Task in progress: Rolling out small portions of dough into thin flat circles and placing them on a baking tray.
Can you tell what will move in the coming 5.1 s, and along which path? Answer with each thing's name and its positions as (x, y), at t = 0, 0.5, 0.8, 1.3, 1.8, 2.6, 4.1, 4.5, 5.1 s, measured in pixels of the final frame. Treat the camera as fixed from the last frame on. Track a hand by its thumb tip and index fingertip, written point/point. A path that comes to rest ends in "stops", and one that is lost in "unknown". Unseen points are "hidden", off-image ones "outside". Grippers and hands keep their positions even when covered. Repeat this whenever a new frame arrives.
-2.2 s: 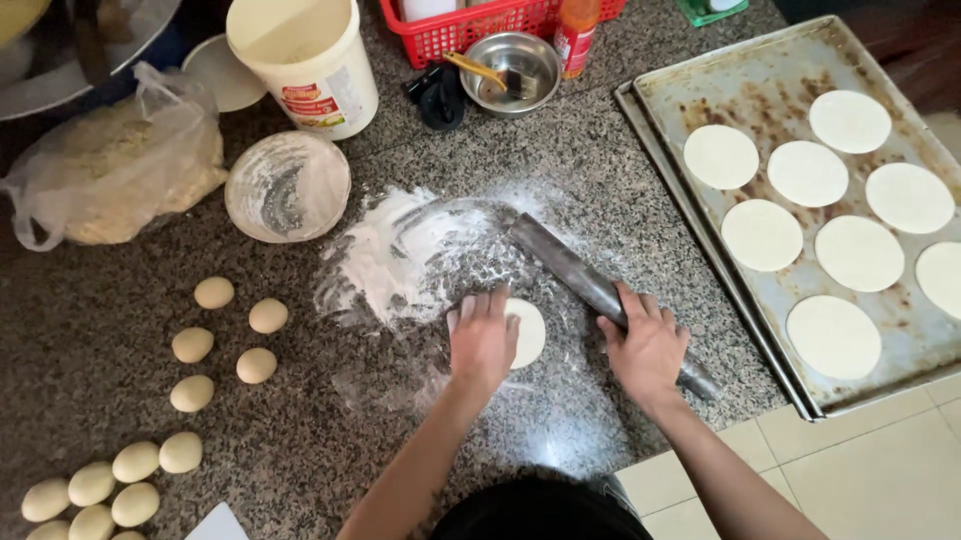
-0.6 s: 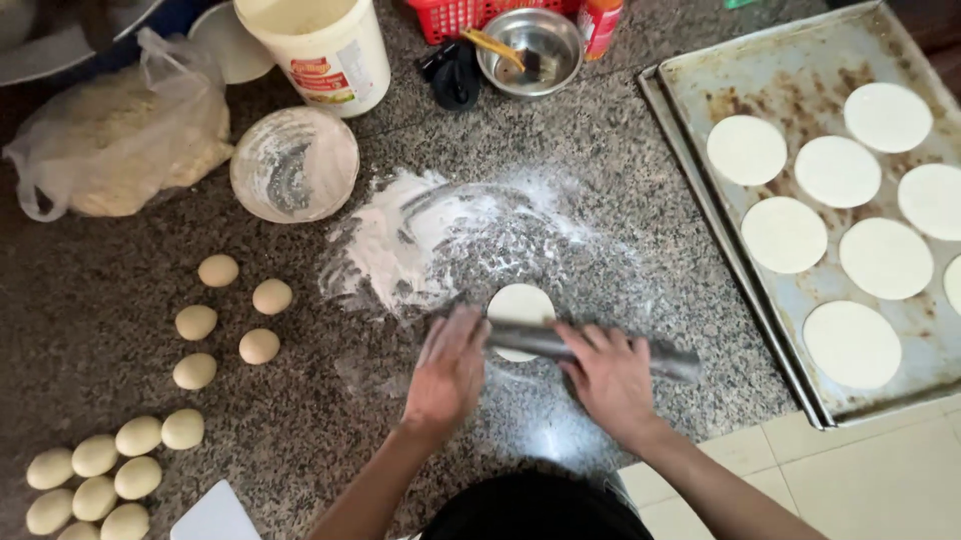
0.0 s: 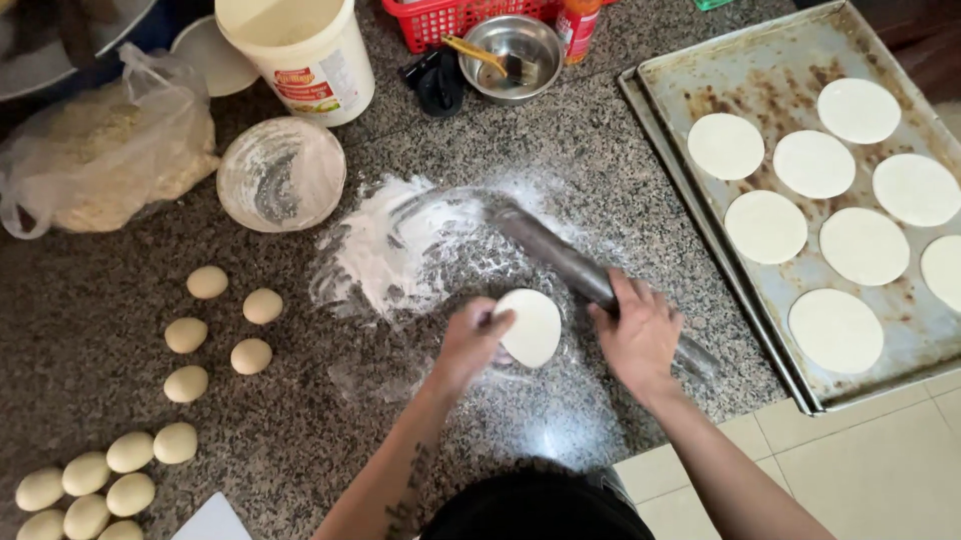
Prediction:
dark metal rolling pin: (605, 293) (531, 320) (521, 274) (549, 356) (616, 288) (533, 284) (564, 294) (537, 292) (540, 325)
flat white dough circle: (527, 327) (510, 311) (510, 311) (510, 311) (525, 326) (513, 304) stops
left hand: (528, 319)/(514, 314) (481, 307)/(465, 273) (466, 203)/(452, 173) (462, 381)/(484, 347) (545, 319)/(531, 310) (487, 226)/(462, 191) (464, 315)/(460, 280) (489, 255)/(465, 222) (466, 359)/(485, 307)
right hand: (591, 312)/(608, 276) (522, 320)/(531, 277) (505, 213)/(530, 170) (549, 368)/(528, 332) (603, 307)/(620, 272) (515, 236)/(534, 197) (557, 314)/(562, 275) (522, 264)/(536, 229) (531, 349)/(535, 306)

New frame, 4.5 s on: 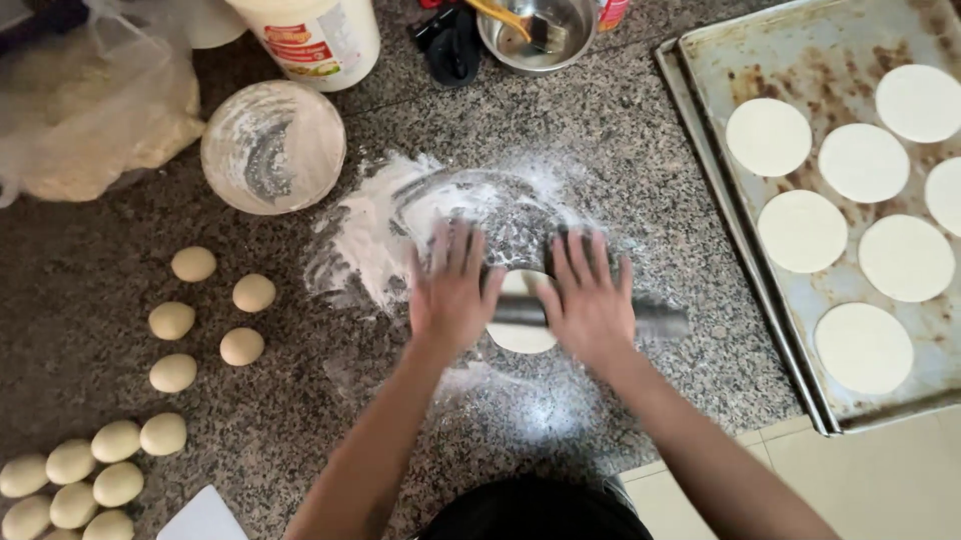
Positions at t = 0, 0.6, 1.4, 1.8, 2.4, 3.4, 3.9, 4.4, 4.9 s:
dark metal rolling pin: (553, 314) (554, 350) (633, 294) (548, 366) (546, 309) (644, 295) (553, 357) (547, 319) (622, 321)
flat white dough circle: (522, 312) (522, 312) (548, 336) (521, 314) (521, 314) (553, 324) (522, 313) stops
left hand: (503, 271)/(477, 231) (473, 381)/(497, 331) (542, 322)/(532, 314) (488, 368)/(476, 334) (499, 276)/(489, 234) (543, 312)/(534, 308) (488, 347)/(474, 312) (496, 291)/(487, 250) (501, 317)/(495, 275)
right hand: (539, 284)/(555, 244) (543, 373)/(549, 327) (618, 312)/(637, 281) (538, 383)/(537, 345) (527, 284)/(560, 229) (625, 315)/(649, 278) (539, 364)/(547, 319) (529, 305)/(559, 249) (611, 338)/(624, 304)

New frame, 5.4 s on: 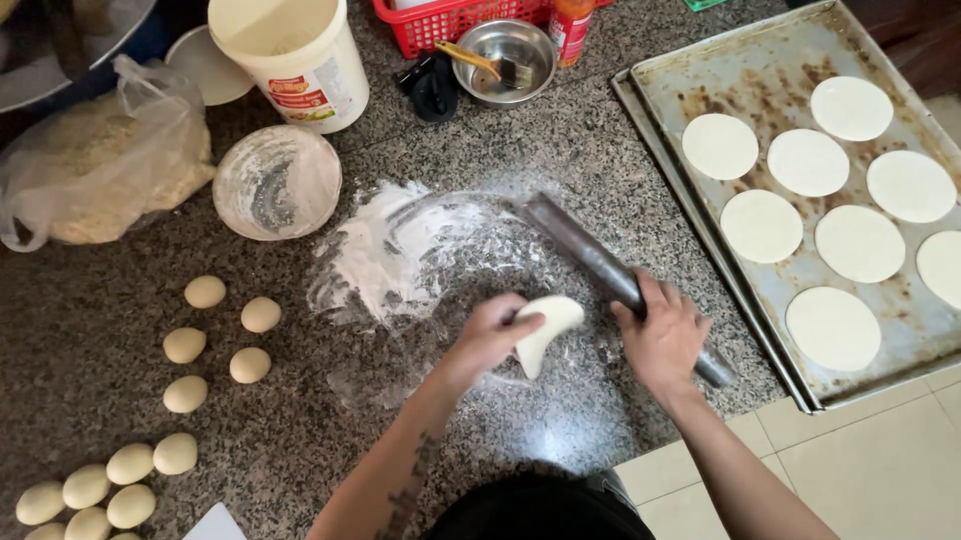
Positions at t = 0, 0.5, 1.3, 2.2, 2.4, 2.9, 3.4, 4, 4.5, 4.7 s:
dark metal rolling pin: (629, 289) (542, 344) (556, 354) (561, 315) (544, 346) (531, 296) (597, 322) (623, 281) (537, 325) (526, 284)
flat white dough circle: (544, 330) (514, 313) (514, 313) (514, 313) (514, 313) (514, 313) (514, 313) (534, 319) (513, 314) (513, 314)
left hand: (541, 321)/(534, 318) (483, 338)/(466, 306) (480, 369)/(491, 334) (466, 333)/(463, 298) (484, 352)/(473, 318) (480, 254)/(468, 223) (493, 326)/(482, 283) (523, 320)/(510, 313) (487, 302)/(468, 270) (469, 214)/(451, 184)
right hand: (614, 310)/(634, 276) (530, 344)/(532, 301) (556, 377)/(542, 338) (554, 334)/(558, 299) (530, 365)/(529, 325) (514, 262)/(541, 218) (590, 343)/(596, 309) (609, 296)/(626, 264) (522, 313)/(532, 274) (519, 225)/(546, 183)

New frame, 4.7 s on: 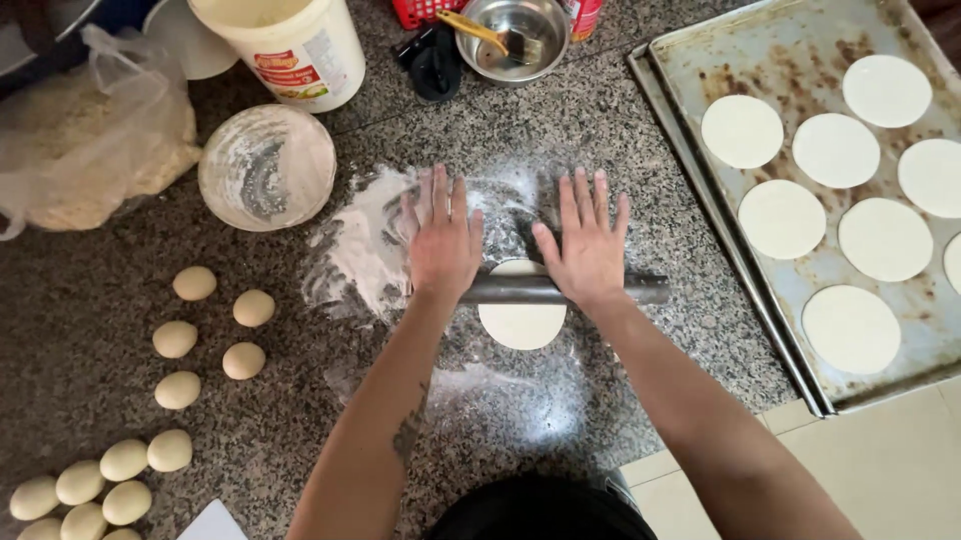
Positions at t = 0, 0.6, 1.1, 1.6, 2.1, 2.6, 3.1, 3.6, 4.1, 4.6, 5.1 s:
dark metal rolling pin: (539, 288) (589, 338) (658, 299) (554, 349) (548, 304) (607, 322) (654, 293) (560, 348) (549, 324) (634, 303) (636, 292)
flat white dough circle: (521, 305) (521, 305) (560, 325) (525, 310) (525, 310) (525, 310) (566, 332) (526, 308) (526, 308) (526, 315) (539, 321)
left hand: (479, 212)/(460, 178) (488, 339)/(487, 299) (565, 319)/(553, 316) (488, 348)/(474, 311) (494, 250)/(475, 215) (488, 322)/(484, 282) (566, 322)/(555, 313) (496, 346)/(479, 309) (498, 309)/(492, 273) (518, 306)/(509, 264) (526, 318)/(518, 317)
right hand: (534, 226)/(564, 179) (581, 359)/(583, 324) (639, 321)/(664, 285) (536, 369)/(538, 328) (536, 266)/(566, 215) (601, 342)/(609, 309) (638, 312)/(659, 277) (542, 364)/(548, 318) (536, 316)/(557, 265) (620, 326)/(641, 290) (621, 308)/(641, 276)

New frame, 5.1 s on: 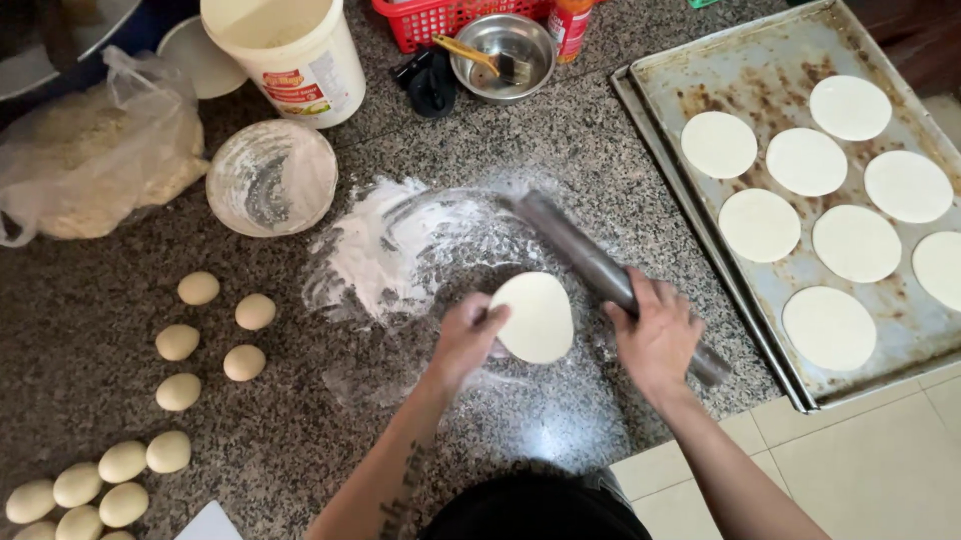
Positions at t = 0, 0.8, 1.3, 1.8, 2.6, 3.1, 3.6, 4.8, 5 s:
dark metal rolling pin: (622, 288) (539, 309) (539, 302) (611, 313) (564, 328) (539, 291) (544, 295) (621, 292) (556, 323)
left hand: (519, 311)/(512, 313) (493, 277)/(477, 241) (494, 265)/(478, 230) (504, 318)/(482, 277) (482, 330)/(479, 294) (492, 238)/(475, 202) (502, 251)/(480, 213) (515, 312)/(510, 316) (474, 325)/(467, 287)
right hand: (608, 303)/(626, 273) (529, 276)/(550, 236) (525, 268)/(547, 223) (602, 332)/(615, 299) (556, 348)/(555, 315) (528, 243)/(552, 202) (531, 252)/(557, 205) (610, 309)/(627, 278) (552, 346)/(552, 312)

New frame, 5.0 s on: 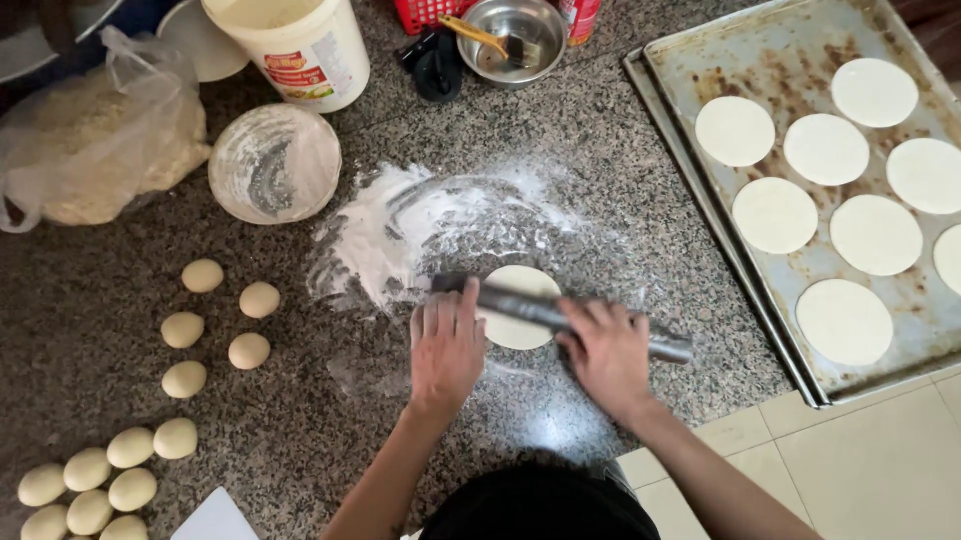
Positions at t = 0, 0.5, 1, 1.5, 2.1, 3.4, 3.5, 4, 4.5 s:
dark metal rolling pin: (562, 316) (537, 287) (542, 300) (579, 339) (656, 288) (585, 334) (607, 303) (650, 291) (554, 347)
flat white dough circle: (520, 307) (520, 307) (520, 307) (520, 307) (572, 324) (536, 303) (536, 303) (570, 322) (522, 307)
left hand: (478, 318)/(471, 279) (485, 231)/(460, 197) (505, 264)/(479, 223) (481, 341)/(487, 311) (578, 319)/(566, 313) (497, 348)/(498, 312) (504, 315)/(491, 276) (575, 307)/(564, 308) (496, 350)/(482, 313)
right hand: (557, 339)/(558, 306) (532, 235)/(556, 196) (535, 267)/(555, 223) (579, 361)/(569, 323) (643, 307)/(665, 274) (579, 357)/(568, 321) (607, 326)/(615, 289) (644, 313)/(667, 279) (547, 367)/(540, 331)

